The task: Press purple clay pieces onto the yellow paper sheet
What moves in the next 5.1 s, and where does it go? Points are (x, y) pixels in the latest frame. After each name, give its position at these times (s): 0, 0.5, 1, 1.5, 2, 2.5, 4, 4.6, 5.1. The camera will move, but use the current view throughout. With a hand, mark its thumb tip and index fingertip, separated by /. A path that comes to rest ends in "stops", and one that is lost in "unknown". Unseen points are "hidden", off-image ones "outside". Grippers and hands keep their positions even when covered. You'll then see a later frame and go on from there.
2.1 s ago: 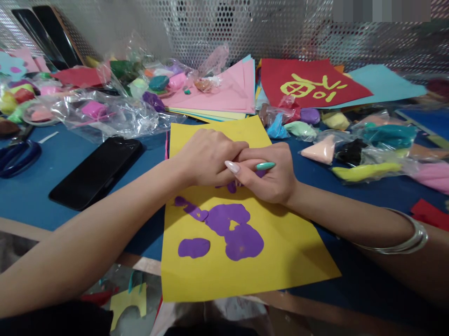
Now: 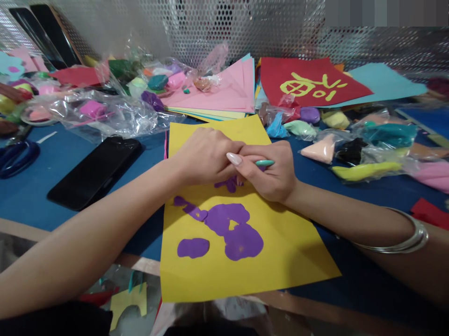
purple clay lump: hidden (254, 142) (240, 145) (244, 143) (250, 137) (234, 114) hidden (241, 144) (242, 152)
left hand: (248, 161)/(228, 164) (256, 156)/(238, 139) (250, 152)/(227, 156) (253, 151)/(242, 134) (249, 138)/(226, 144) (229, 122)/(213, 135) (245, 135)/(237, 137) (240, 139)/(251, 128) (241, 154)/(232, 155)
right hand: (230, 157)/(241, 181) (264, 127)/(249, 151) (242, 140)/(246, 169) (245, 131)/(251, 169) (252, 124)/(261, 149) (259, 117)/(256, 136) (225, 171)/(233, 182) (226, 174)/(235, 186) (224, 175)/(232, 184)

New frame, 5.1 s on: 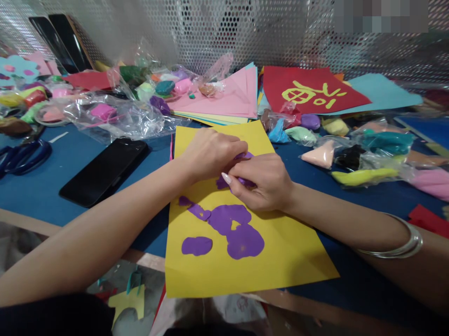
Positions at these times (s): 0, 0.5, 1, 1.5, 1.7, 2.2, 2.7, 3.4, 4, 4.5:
left hand: (244, 157)/(235, 158) (249, 150)/(239, 155) (242, 143)/(254, 136) (249, 149)/(249, 145) (243, 145)/(253, 142) (247, 150)/(252, 139) (246, 158)/(245, 155) (244, 157)/(245, 154) (240, 163)/(242, 159) (238, 163)/(240, 161)

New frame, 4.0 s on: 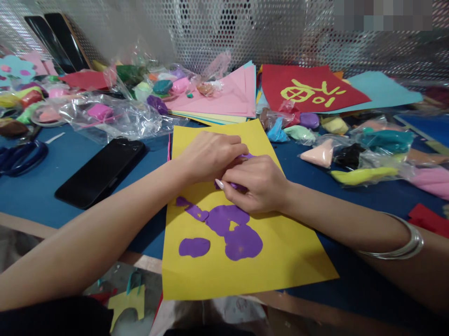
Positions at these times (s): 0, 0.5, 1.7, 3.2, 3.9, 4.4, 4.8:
left hand: (238, 163)/(240, 159) (236, 163)/(238, 161) (252, 154)/(239, 150) (248, 152)/(234, 152) (248, 152)/(238, 155) (243, 153)/(240, 153) (239, 154)/(245, 147)

